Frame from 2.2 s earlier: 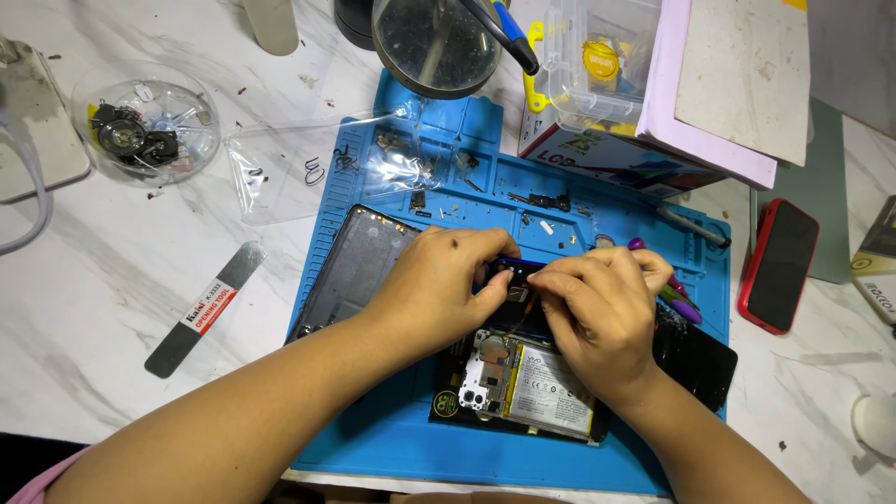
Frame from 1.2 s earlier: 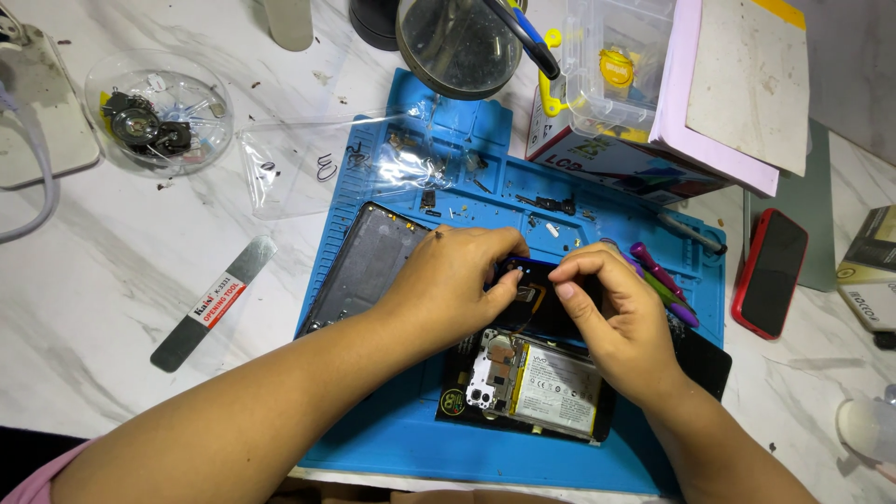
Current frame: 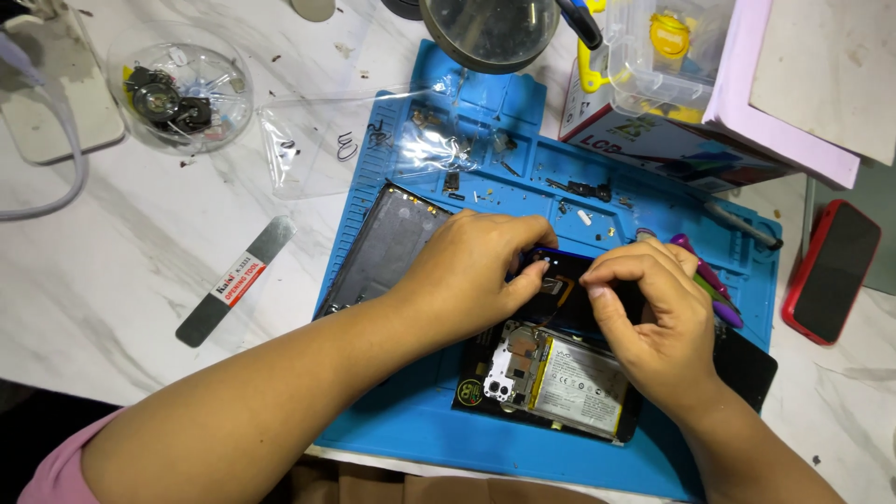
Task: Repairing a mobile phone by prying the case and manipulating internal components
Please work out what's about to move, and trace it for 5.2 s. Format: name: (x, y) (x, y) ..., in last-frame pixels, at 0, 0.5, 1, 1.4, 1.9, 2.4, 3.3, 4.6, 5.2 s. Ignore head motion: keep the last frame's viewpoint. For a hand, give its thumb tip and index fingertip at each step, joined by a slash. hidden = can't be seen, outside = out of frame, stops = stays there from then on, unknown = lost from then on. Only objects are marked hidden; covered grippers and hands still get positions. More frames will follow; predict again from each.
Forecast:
blue phone back cover: (574, 297) (592, 321) (601, 337) (605, 332) (604, 337) (602, 336) (593, 289) (578, 286) (570, 290)
left hand: (541, 270)/(552, 244) (539, 272)/(535, 299) (549, 281)/(553, 286) (556, 271)/(554, 286) (551, 282)/(555, 288) (549, 281)/(549, 307) (531, 274)/(543, 247) (536, 275)/(543, 250) (537, 275)/(532, 259)
right hand: (588, 282)/(589, 284) (615, 290)/(612, 305) (606, 300)/(599, 301) (613, 296)/(611, 300) (613, 299)/(608, 300) (614, 296)/(610, 295) (618, 263)/(616, 260) (571, 276)/(583, 276) (573, 266)/(574, 275)

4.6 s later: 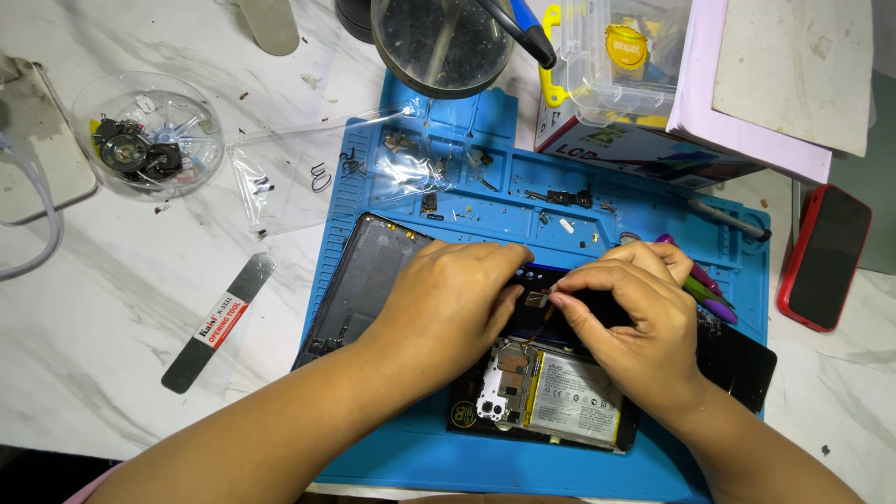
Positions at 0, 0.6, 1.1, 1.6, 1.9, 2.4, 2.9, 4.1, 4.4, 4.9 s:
blue phone back cover: (560, 302) (552, 307) (571, 302) (576, 302) (578, 301) (576, 304) (579, 307) (575, 314) (575, 311) (578, 324)
left hand: (517, 293)/(523, 267) (519, 292)/(512, 277) (521, 289)/(517, 283) (532, 292)/(513, 292) (532, 292)/(516, 291) (534, 295)/(515, 295) (538, 297)/(515, 301) (542, 299)/(520, 303) (537, 308)/(525, 298) (540, 317)/(524, 311)
right hand: (552, 292)/(564, 291) (553, 282)/(554, 291) (544, 282)/(554, 279) (541, 286)/(568, 282) (542, 289)/(573, 293) (546, 296)/(562, 285) (554, 295)/(559, 298) (551, 293)/(558, 302) (549, 290)/(555, 294) (558, 300)/(563, 314)

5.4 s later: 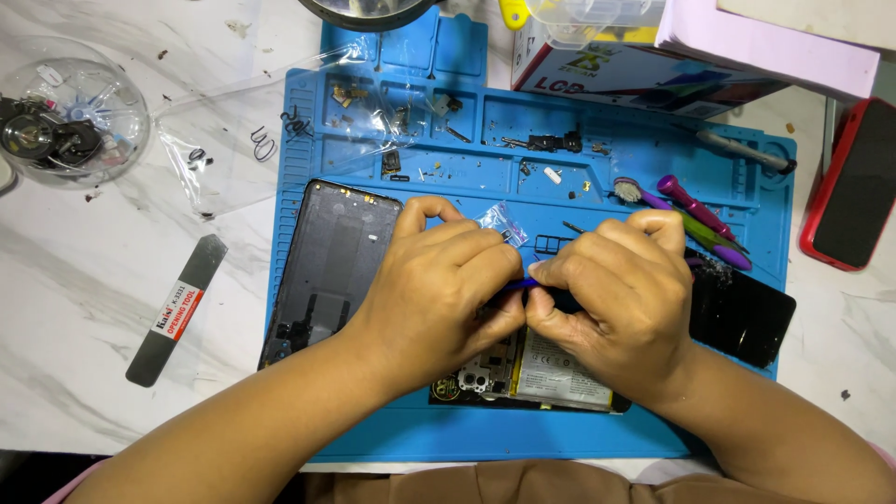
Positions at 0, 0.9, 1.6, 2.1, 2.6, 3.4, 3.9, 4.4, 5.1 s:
blue phone back cover: (557, 297) (549, 274) (572, 250) (570, 258) (573, 261) stops
left hand: (522, 277)/(496, 289) (509, 269)/(499, 263) (500, 258)/(501, 243) (501, 261)/(501, 247) (506, 263)/(503, 250) (506, 263)/(514, 242) stops
right hand: (530, 268)/(545, 287) (576, 280)/(580, 270) (549, 295)/(528, 292) (595, 324)/(599, 323) (625, 344)/(625, 323) (613, 393)/(622, 372) (615, 367)/(613, 354) (600, 384)/(607, 363) (592, 391)/(602, 365)

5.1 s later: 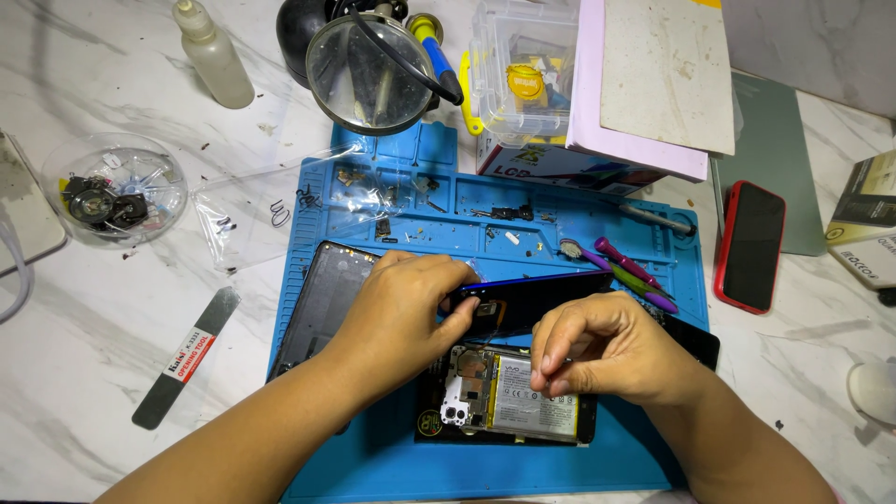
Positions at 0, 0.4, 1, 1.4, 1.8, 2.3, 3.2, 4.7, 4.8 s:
right hand: (541, 393)/(547, 370) (536, 379)/(544, 361) (529, 370)/(536, 359) (528, 367)/(531, 362) (532, 366)/(529, 358) (530, 374)/(527, 362) (498, 294)/(498, 299) stops

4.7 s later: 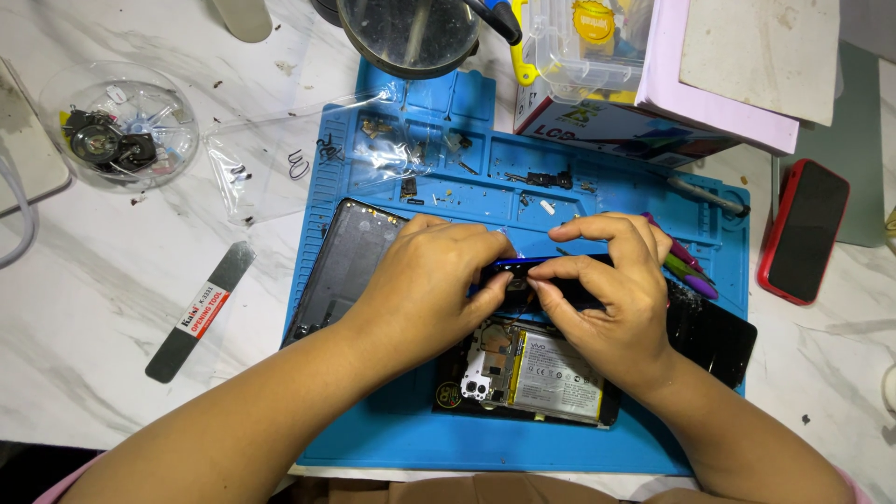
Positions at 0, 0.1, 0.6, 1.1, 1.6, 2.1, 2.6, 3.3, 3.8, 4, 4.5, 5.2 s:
left hand: (507, 278)/(512, 262) (506, 279)/(512, 263) (505, 279)/(511, 261) (511, 279)/(513, 265) (512, 280)/(506, 276) (516, 280)/(510, 274) (511, 283)/(503, 277) (512, 284)/(511, 277) (511, 284)/(506, 282) (512, 283)/(507, 279) (509, 288)/(511, 280) (516, 288)/(506, 288)
right hand: (535, 272)/(537, 275) (536, 272)/(536, 275) (531, 270)/(534, 273) (525, 270)/(532, 280) (524, 269)/(540, 280) (525, 273)/(545, 277) (527, 271)/(545, 274) (537, 272)/(548, 275) (534, 274)/(547, 277) (535, 273)/(547, 279) (533, 271)/(551, 282) (536, 274)/(555, 290)

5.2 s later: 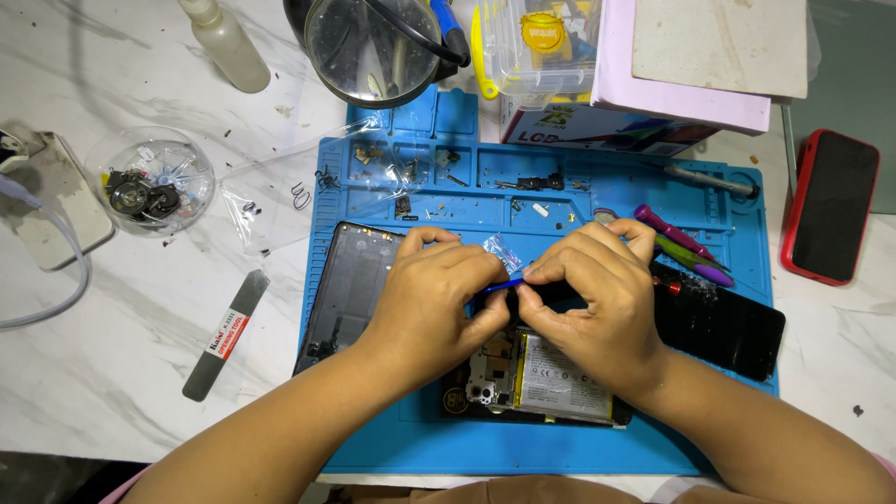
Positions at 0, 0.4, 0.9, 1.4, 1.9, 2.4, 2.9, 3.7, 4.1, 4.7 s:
right hand: (518, 276)/(537, 290) (516, 272)/(534, 286) (518, 273)/(531, 281) (517, 273)/(530, 282) (517, 274)/(531, 283) (514, 275)/(530, 285) (515, 276)/(530, 288) (511, 280)/(532, 283) (510, 280)/(530, 284) (515, 269)/(527, 274)

